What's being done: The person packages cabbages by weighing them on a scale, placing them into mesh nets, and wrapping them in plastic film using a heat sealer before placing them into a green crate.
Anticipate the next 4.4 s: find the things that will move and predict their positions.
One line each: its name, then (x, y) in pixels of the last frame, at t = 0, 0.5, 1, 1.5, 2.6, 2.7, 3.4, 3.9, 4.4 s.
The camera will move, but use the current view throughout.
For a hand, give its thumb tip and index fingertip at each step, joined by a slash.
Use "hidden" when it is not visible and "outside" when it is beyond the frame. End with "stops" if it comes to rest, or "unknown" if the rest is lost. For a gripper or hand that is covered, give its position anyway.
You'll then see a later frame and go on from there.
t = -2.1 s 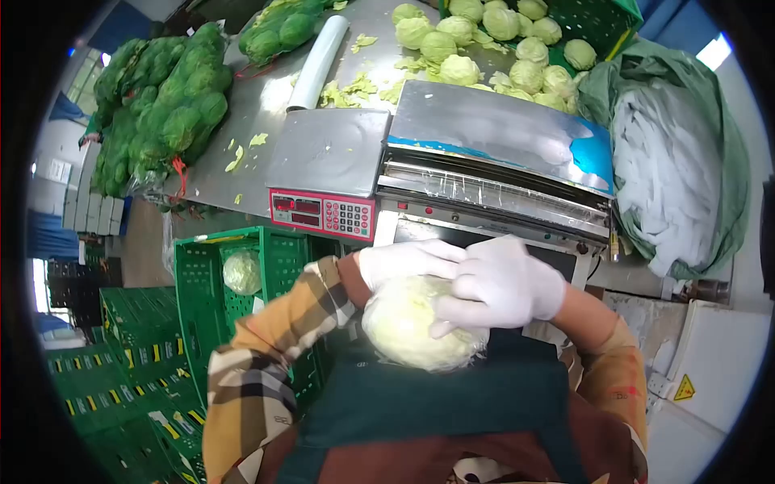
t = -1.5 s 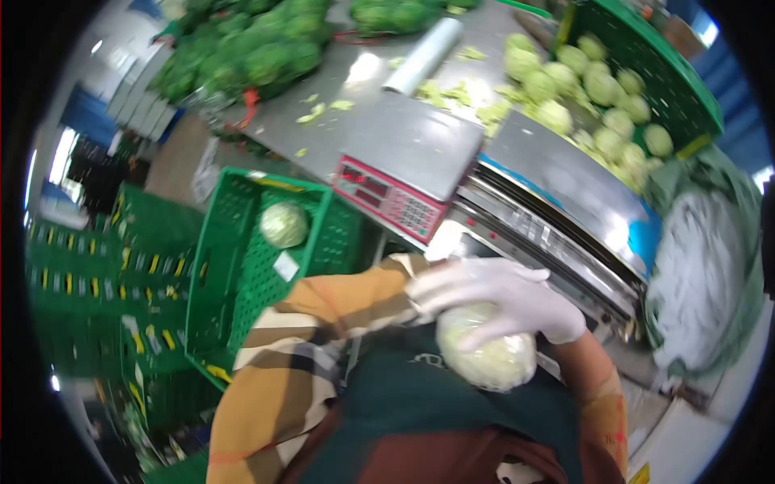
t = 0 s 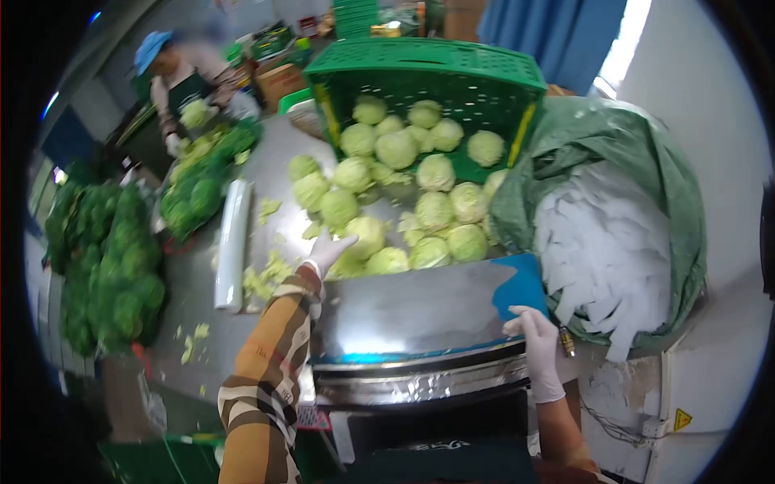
pale yellow-green cabbage: (363, 236) (325, 229) (253, 357) (245, 359) (245, 359) (246, 357) (242, 355) (241, 355) (229, 354)
light green cabbage: (339, 207) (339, 207) (339, 207) (339, 207) (339, 207) (339, 207) (339, 207) (335, 206) (284, 254)
white foam mesh net: hidden hidden hidden (408, 430) (288, 410) (295, 407) (285, 406) (284, 403) (276, 406)
left hand: (352, 236)/(331, 224) (334, 226)/(311, 210) (260, 373)/(238, 335) (403, 421)/(372, 363) (227, 373)/(205, 360) (240, 368)/(214, 352) (231, 360)/(220, 347) stops
right hand: (525, 314)/(513, 310) (575, 225)/(576, 215) (579, 203)/(579, 196) (417, 404)/(404, 394) (443, 254)/(446, 244) (441, 229)/(447, 218) (371, 268)/(377, 243) (325, 221)/(334, 184) (270, 253)/(279, 235)

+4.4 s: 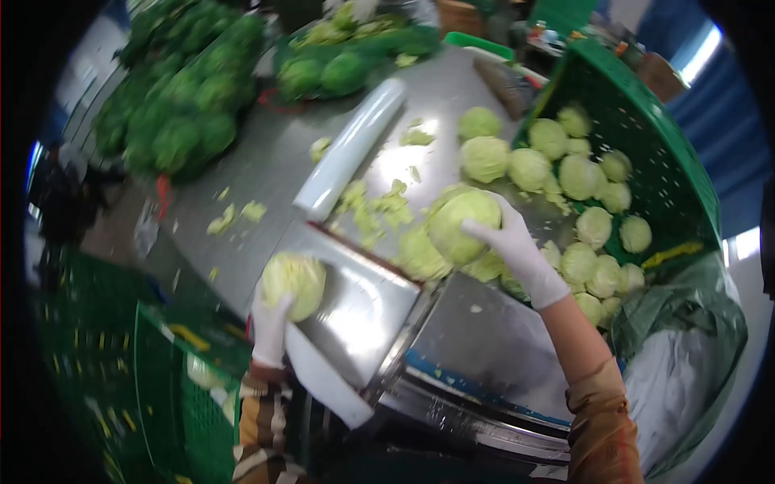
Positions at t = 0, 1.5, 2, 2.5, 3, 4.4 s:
pale yellow-green cabbage: (293, 286) (282, 302) (283, 313) (290, 310) stops
light green cabbage: (464, 226) (353, 301) (354, 304) stops
white foam mesh net: (325, 381) (348, 370) (328, 378) (342, 382) (278, 403) outside
left hand: (292, 294)/(277, 269) (286, 310)/(263, 295) (255, 333)/(227, 314) (296, 331)/(255, 296) (210, 356)/(203, 333) outside/(414, 467)
right hand: (464, 223)/(469, 199) (337, 302)/(365, 282) (347, 320)/(367, 260) (302, 273)/(308, 271) (296, 326)/(292, 313) (459, 470)/(451, 468)

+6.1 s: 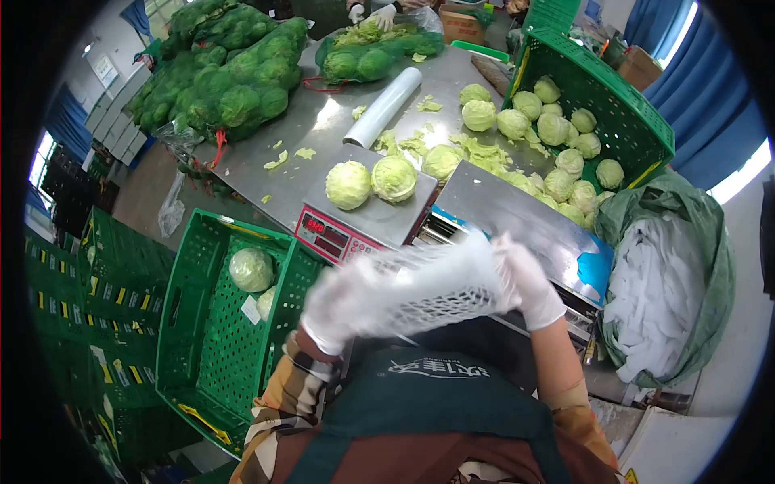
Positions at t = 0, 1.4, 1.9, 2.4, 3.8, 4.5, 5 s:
pale yellow-green cabbage: (348, 185) (353, 183) (395, 315) (480, 257) (526, 216) stops
light green cabbage: (394, 179) (403, 169) (494, 335) (545, 288) (574, 241) stops
white foam mesh net: (430, 288) (378, 178) (453, 282) (509, 281) (552, 224) stops
white foam mesh net: hidden hidden hidden hidden hidden (616, 320) (520, 339)
left hand: (327, 267)/(368, 263) (328, 160)/(353, 162) (404, 258)/(441, 285) (482, 232)/(504, 230) (520, 216)/(524, 181) (581, 228)/(586, 207) (557, 277)/(561, 267)
right hand: (497, 247)/(487, 259) (415, 133)/(404, 151) (481, 279)/(462, 294) (563, 262)/(536, 257) (621, 277)/(626, 267) (662, 268)/(659, 248) (587, 282)/(584, 280)

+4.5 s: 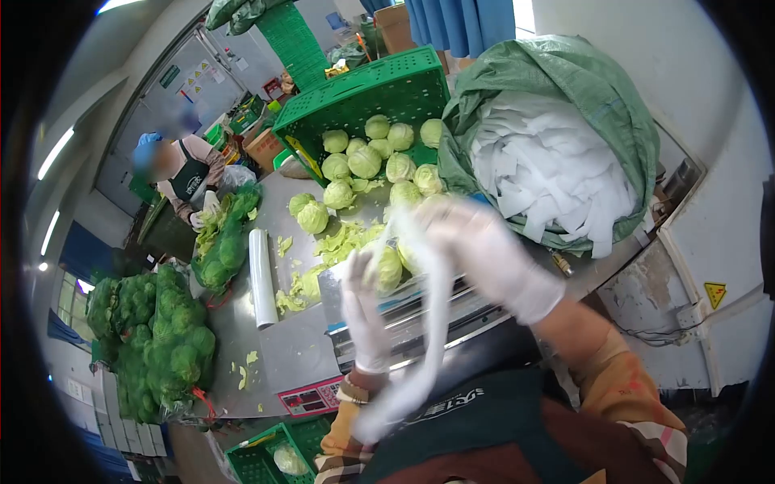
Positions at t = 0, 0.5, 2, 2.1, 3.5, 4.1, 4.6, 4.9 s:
light green cabbage: (412, 254) (412, 254) (412, 254) (412, 254) (412, 254) (422, 240) (416, 240) (420, 246)
white foam mesh net: (432, 321) (402, 388) (446, 316) (432, 301) (425, 283) (401, 256) (392, 251) (399, 260)
left hand: (346, 288)/(354, 253) (381, 325)/(395, 303) (396, 343)/(397, 351) (378, 313)/(381, 327) (369, 298)/(382, 308) (347, 251)/(367, 249) (346, 245)/(363, 237) (336, 244)/(351, 231)
right hand: (433, 227)/(413, 216) (406, 302)/(404, 303) (504, 233)/(492, 246) (481, 232)/(477, 254) (478, 220)/(475, 243) (429, 206)/(430, 226) (409, 212)/(398, 216) (423, 225)/(404, 215)

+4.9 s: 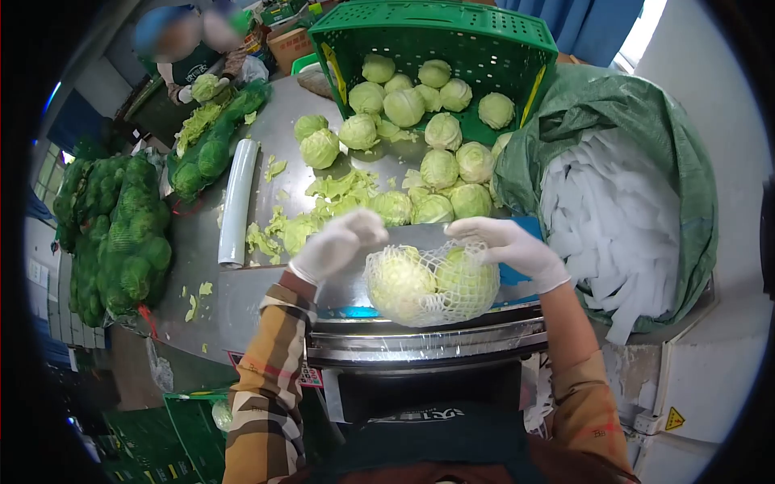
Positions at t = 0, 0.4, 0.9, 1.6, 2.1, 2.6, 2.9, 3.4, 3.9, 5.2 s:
pale yellow-green cabbage: (400, 283) (404, 288) (405, 283) (402, 274) (401, 275) (405, 284) (402, 265) (399, 265) (398, 263) (396, 258)
light green cabbage: (466, 278) (464, 284) (463, 278) (464, 276) (465, 273) (458, 284) (451, 272) (449, 278) (444, 274) (464, 248)
white foam mesh net: (431, 288) (434, 287) (432, 288) (432, 278) (433, 276) (432, 282) (427, 270) (422, 272) (420, 269) (430, 255)
white foam mesh net: (432, 284) (434, 282) (432, 286) (433, 273) (435, 272) (434, 278) (429, 266) (425, 268) (423, 266) (433, 252)
left hand: (355, 233)/(378, 215) (412, 278)/(418, 253) (410, 335)/(431, 280) (402, 251)/(415, 221) (387, 282)/(392, 246) (418, 312)/(426, 265) (407, 296)/(399, 219) (403, 252)/(398, 220) (381, 233)/(386, 224) (396, 259)/(383, 217)
right hand: (481, 254)/(459, 226) (460, 289)/(457, 248) (448, 325)/(446, 306) (443, 262)/(436, 248) (476, 265)/(473, 231) (440, 298)/(439, 260) (434, 261)/(443, 206) (433, 218)/(426, 207) (423, 253)/(423, 236) (472, 253)/(486, 216)

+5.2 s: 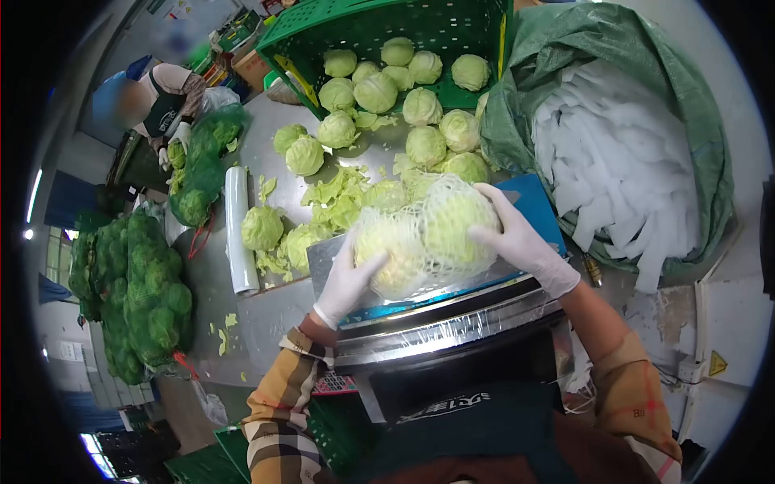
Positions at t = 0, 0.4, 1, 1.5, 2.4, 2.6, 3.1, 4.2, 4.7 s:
pale yellow-green cabbage: (390, 253) (403, 283) (402, 294) (402, 294) (398, 280) (397, 282) (427, 406) (432, 412) (402, 416)
light green cabbage: (459, 226) (467, 261) (466, 273) (466, 273) (465, 260) (467, 262) (494, 391) (490, 396) (456, 401)
white foam mesh net: (424, 242) (434, 274) (434, 287) (434, 287) (432, 270) (432, 273) (460, 403) (461, 406) (429, 409)
white foam mesh net: (426, 238) (436, 271) (434, 286) (434, 286) (432, 268) (433, 271) (461, 405) (462, 407) (430, 410)
clear plastic film sheet: (442, 330) (442, 330) (451, 334) (456, 412) (434, 257) (434, 262) (460, 381) (461, 400) (432, 401)
left hand: (389, 255)/(369, 214) (372, 257)/(375, 263) (367, 343)/(380, 323) (365, 447)/(368, 438) (402, 322)/(376, 253) (402, 316)/(374, 247) (401, 389)/(424, 397) (361, 401)/(372, 406) (359, 384)/(361, 386)
right hand: (467, 231)/(476, 187) (488, 243)/(495, 223) (547, 300)/(519, 295) (584, 385)/(578, 375) (490, 298)/(477, 217) (484, 295)/(474, 214) (511, 354)/(505, 377) (562, 352)/(554, 359) (496, 354)/(499, 352)

